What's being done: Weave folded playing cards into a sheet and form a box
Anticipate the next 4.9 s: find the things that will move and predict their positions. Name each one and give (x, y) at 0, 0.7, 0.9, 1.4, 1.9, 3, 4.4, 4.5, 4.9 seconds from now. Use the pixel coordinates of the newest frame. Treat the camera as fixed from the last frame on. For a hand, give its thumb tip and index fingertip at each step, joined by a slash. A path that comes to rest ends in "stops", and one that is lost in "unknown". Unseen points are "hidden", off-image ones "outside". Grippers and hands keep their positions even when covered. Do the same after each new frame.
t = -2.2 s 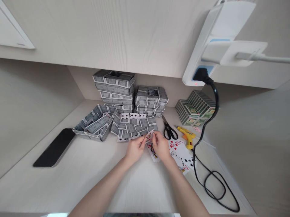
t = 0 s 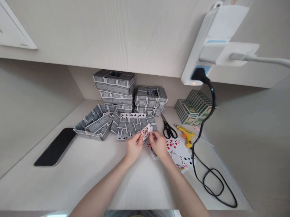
folded pair of playing cards with grey backs: (146, 132) (147, 133) (149, 136) (146, 137) (144, 138) (144, 140) stops
left hand: (144, 136)/(145, 135) (145, 133)/(146, 133) (148, 136)/(149, 135) (144, 135)/(145, 137) (139, 134)/(141, 128) (139, 135)/(142, 131) (140, 136)/(143, 137) (139, 136)/(142, 138) (140, 136)/(143, 134)
right hand: (152, 134)/(149, 134) (155, 130)/(149, 128) (155, 129)/(145, 134) (151, 134)/(149, 140) (148, 136)/(144, 134) (148, 136)/(146, 135) (149, 138)/(149, 138) (150, 136)/(148, 136) (149, 134)/(147, 137)

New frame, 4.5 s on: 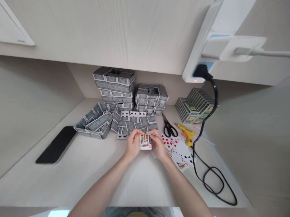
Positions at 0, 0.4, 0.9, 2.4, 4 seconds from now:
folded pair of playing cards with grey backs: (145, 142) (145, 140) (144, 140) (145, 133) (143, 138)
left hand: (140, 134)/(143, 136) (141, 134)/(144, 133) (143, 134)/(144, 135) (145, 134)/(142, 134) unknown
right hand: (150, 135)/(148, 135) (149, 132)/(147, 135) (146, 136)/(146, 136) (150, 133)/(151, 124) (147, 134)/(147, 134)

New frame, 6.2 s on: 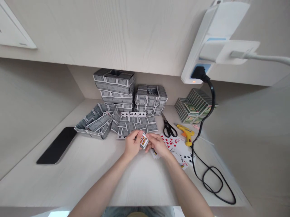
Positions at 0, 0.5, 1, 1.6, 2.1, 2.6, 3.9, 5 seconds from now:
folded pair of playing cards with grey backs: (144, 141) (143, 142) (143, 142) (142, 141) (146, 139) (147, 138) (144, 136) (150, 129)
left hand: (142, 133)/(144, 136) (144, 135)/(145, 135) (144, 135)/(143, 139) (141, 131)/(139, 140) (146, 135)/(145, 141) (144, 134)/(143, 139) (141, 133)/(144, 129) (141, 132)/(139, 130)
right hand: (147, 135)/(143, 139) (146, 136)/(143, 142) (145, 136)/(143, 143) (144, 138)/(145, 147) (150, 134)/(148, 140) (151, 131)/(150, 135) (146, 136)/(146, 136) (159, 128)/(159, 127)

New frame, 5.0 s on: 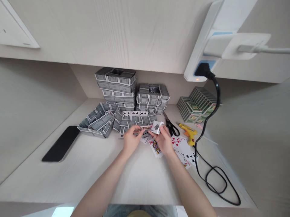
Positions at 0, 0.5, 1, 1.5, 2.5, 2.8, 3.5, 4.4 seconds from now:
folded pair of playing cards with grey backs: (152, 128) (153, 129) (150, 132) (149, 133) (152, 131) (148, 127) (147, 131) (147, 131)
left hand: (143, 131)/(141, 129) (151, 140)/(148, 137) (147, 139)/(147, 139) (150, 141)/(149, 140) (150, 134)/(148, 131) (148, 135)/(143, 125) (143, 136)/(148, 126) (144, 137)/(147, 127)
right hand: (161, 128)/(161, 126) (159, 128)/(158, 127) (152, 131)/(152, 127) (151, 134)/(149, 130) (148, 140)/(151, 126) (152, 132)/(154, 124) (150, 133)/(150, 131) (150, 134)/(149, 129)

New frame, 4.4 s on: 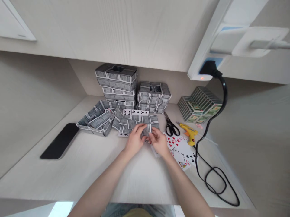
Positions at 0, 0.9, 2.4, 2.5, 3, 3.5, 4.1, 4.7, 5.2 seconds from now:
folded pair of playing cards with grey backs: (147, 130) (147, 138) (146, 129) (143, 126) (143, 127) (143, 127) (142, 124) stops
queen of hearts playing card: (157, 148) (157, 148) (157, 148) (157, 148) (157, 145) (156, 143) (158, 126) (153, 127) (154, 126)
left hand: (144, 136)/(148, 126) (147, 131)/(145, 136) (147, 131)/(143, 140) (144, 129)/(140, 136) (137, 129)/(137, 124) (144, 133)/(143, 125) (144, 130)/(140, 120) (144, 128)/(138, 120) (141, 124)/(139, 128)
right hand: (150, 132)/(149, 128) (144, 143)/(145, 138) (159, 128)/(157, 129) (159, 129)/(158, 130) (154, 148)/(158, 136) (154, 138)/(159, 140) (161, 127)/(163, 129) (155, 130)/(155, 130) (155, 129)/(155, 130)

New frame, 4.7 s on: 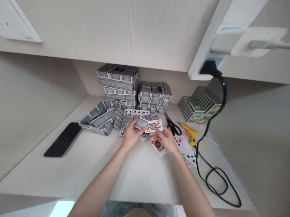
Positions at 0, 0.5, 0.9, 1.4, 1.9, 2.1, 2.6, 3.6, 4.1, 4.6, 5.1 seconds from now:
folded pair of playing cards with grey backs: (141, 124) (141, 125) (142, 126) (140, 128) (131, 121) (131, 120) (140, 125) (143, 128) (140, 128) (139, 126) (139, 126)
queen of hearts playing card: (154, 126) (155, 125) (153, 127) (151, 128) (139, 118) (137, 114) (147, 122) (151, 126) (147, 126) (146, 125) (146, 124)
left hand: (145, 128)/(139, 120) (142, 124)/(140, 128) (142, 124)/(141, 129) (139, 124)/(140, 128) (130, 119)/(132, 123) (129, 118)/(133, 118) (138, 123)/(142, 123) (141, 125)/(143, 126) (140, 124)/(142, 126) (138, 124)/(140, 126) (137, 123)/(139, 124)

